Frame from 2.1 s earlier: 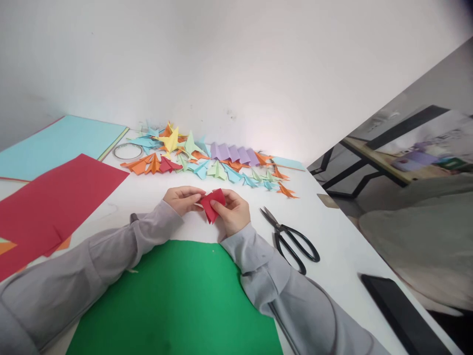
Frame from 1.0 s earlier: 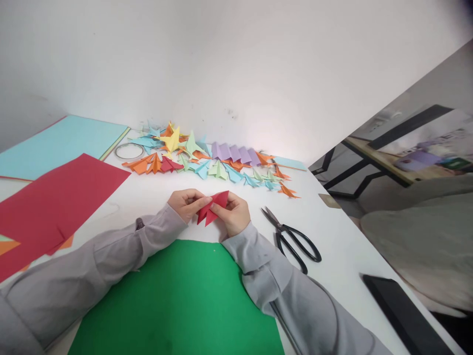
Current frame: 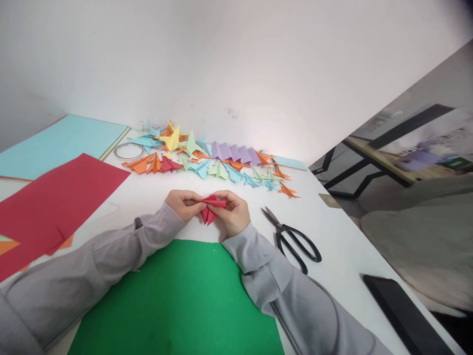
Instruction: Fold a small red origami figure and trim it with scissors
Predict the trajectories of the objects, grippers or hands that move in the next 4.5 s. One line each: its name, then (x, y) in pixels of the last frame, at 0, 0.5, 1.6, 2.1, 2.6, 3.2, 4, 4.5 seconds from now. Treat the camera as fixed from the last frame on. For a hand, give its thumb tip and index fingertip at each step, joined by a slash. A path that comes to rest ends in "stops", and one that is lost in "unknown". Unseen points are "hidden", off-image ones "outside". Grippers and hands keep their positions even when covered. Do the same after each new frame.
small red origami figure: (211, 207) (211, 209) (209, 216) (208, 219) (208, 216) (211, 207) (214, 204) (207, 205)
left hand: (208, 205)/(208, 203) (204, 202)/(210, 203) (206, 209)/(218, 210) (207, 211)/(219, 212) (204, 205)/(211, 208) (208, 205)/(204, 196) (214, 219)/(207, 188) (212, 203)/(208, 195)
right hand: (206, 205)/(213, 198) (205, 204)/(210, 199) (202, 209)/(205, 205) (203, 211)/(204, 206) (202, 210)/(204, 205) (204, 206)/(209, 200) (208, 202)/(213, 197) (202, 210)/(202, 200)

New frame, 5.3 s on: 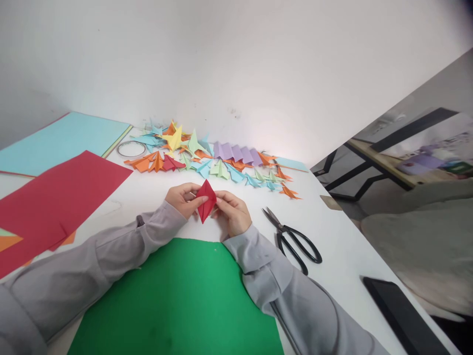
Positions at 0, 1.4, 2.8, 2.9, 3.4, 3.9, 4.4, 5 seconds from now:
left hand: (209, 198)/(206, 191) (201, 203)/(205, 204) (213, 198)/(209, 189) (214, 197)/(207, 188) (209, 201)/(208, 189) (212, 201)/(208, 190) (207, 199)/(206, 193) (208, 204)/(208, 198)
right hand: (213, 198)/(208, 196) (204, 211)/(201, 199) (217, 202)/(209, 199) (215, 204)/(208, 198) (210, 200)/(209, 196) (213, 198)/(213, 194) (209, 204)/(212, 201) (209, 204)/(213, 203)

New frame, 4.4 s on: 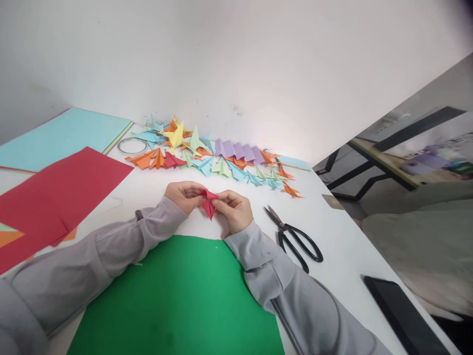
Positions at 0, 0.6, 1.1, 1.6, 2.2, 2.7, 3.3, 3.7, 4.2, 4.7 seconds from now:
small red origami figure: (209, 202) (210, 205) (209, 207) (210, 205) (210, 202) (211, 202) (205, 199) (203, 199) (200, 194) (205, 208)
left hand: (208, 196)/(207, 190) (209, 201)/(209, 195) (205, 199)/(214, 201) (203, 197)/(213, 197) (203, 194)/(206, 192) (215, 204)/(210, 188) (210, 194)/(206, 192) (210, 196)/(205, 189) (209, 193)/(203, 188) (212, 205)/(209, 192)
right hand: (210, 201)/(213, 199) (211, 202)/(214, 200) (209, 204)/(210, 199) (209, 202)/(210, 198) (212, 201)/(213, 196) (209, 199)/(211, 196) (210, 198)/(208, 197) (205, 203)/(206, 200) (201, 208)/(202, 199) (208, 201)/(211, 197)

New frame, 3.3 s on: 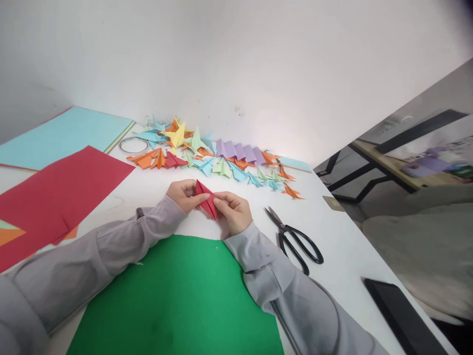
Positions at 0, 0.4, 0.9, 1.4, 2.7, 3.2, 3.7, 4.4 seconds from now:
small red origami figure: (206, 199) (204, 200) (201, 194) (206, 208) (207, 218) (207, 218) (208, 218) (208, 214)
left hand: (211, 194)/(207, 193) (211, 197)/(206, 189) (210, 194)/(204, 188) (213, 206)/(210, 192) (214, 224)/(218, 200) (215, 225)/(215, 204) (214, 226)/(218, 201) (215, 217)/(214, 195)
right hand: (211, 198)/(209, 197) (206, 203)/(207, 200) (202, 208)/(203, 199) (209, 201)/(212, 197) (213, 195)/(217, 208) (208, 201)/(216, 214) (214, 194)/(218, 214) (223, 191)/(215, 199)

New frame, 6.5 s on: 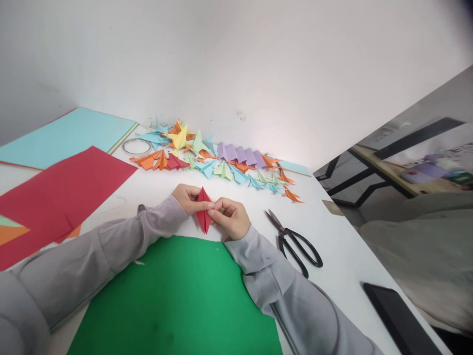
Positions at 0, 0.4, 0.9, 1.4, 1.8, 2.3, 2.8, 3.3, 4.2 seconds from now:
small red origami figure: (204, 209) (203, 206) (200, 202) (198, 196) (199, 198) (210, 195) (209, 192) (211, 195) (206, 195)
left hand: (219, 207)/(213, 205) (216, 202)/(212, 200) (215, 199)/(207, 194) (209, 192)/(201, 185) (212, 194)/(204, 189) (216, 196)/(210, 200) (208, 177)/(205, 197) (217, 199)/(205, 203) (210, 186)/(206, 202)
right hand: (206, 211)/(212, 214) (206, 207)/(210, 220) (202, 211)/(205, 221) (206, 207)/(207, 220) (205, 207)/(203, 223) (209, 203)/(210, 216) (207, 205)/(210, 219) stops

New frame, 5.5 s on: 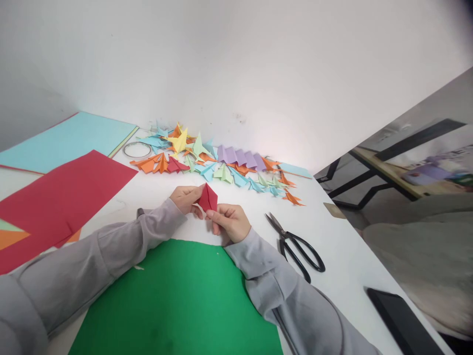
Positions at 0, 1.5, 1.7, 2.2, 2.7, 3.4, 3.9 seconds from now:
left hand: (211, 186)/(209, 202) (214, 200)/(213, 196) (212, 198)/(215, 192) (214, 207)/(225, 199) (213, 200)/(222, 194) (211, 185)/(203, 203) (210, 183)/(206, 196)
right hand: (205, 210)/(209, 221) (208, 208)/(207, 217) (210, 205)/(211, 217) (214, 202)/(213, 215) (218, 199)/(210, 211) (204, 203)/(201, 212) (190, 202)/(198, 229)

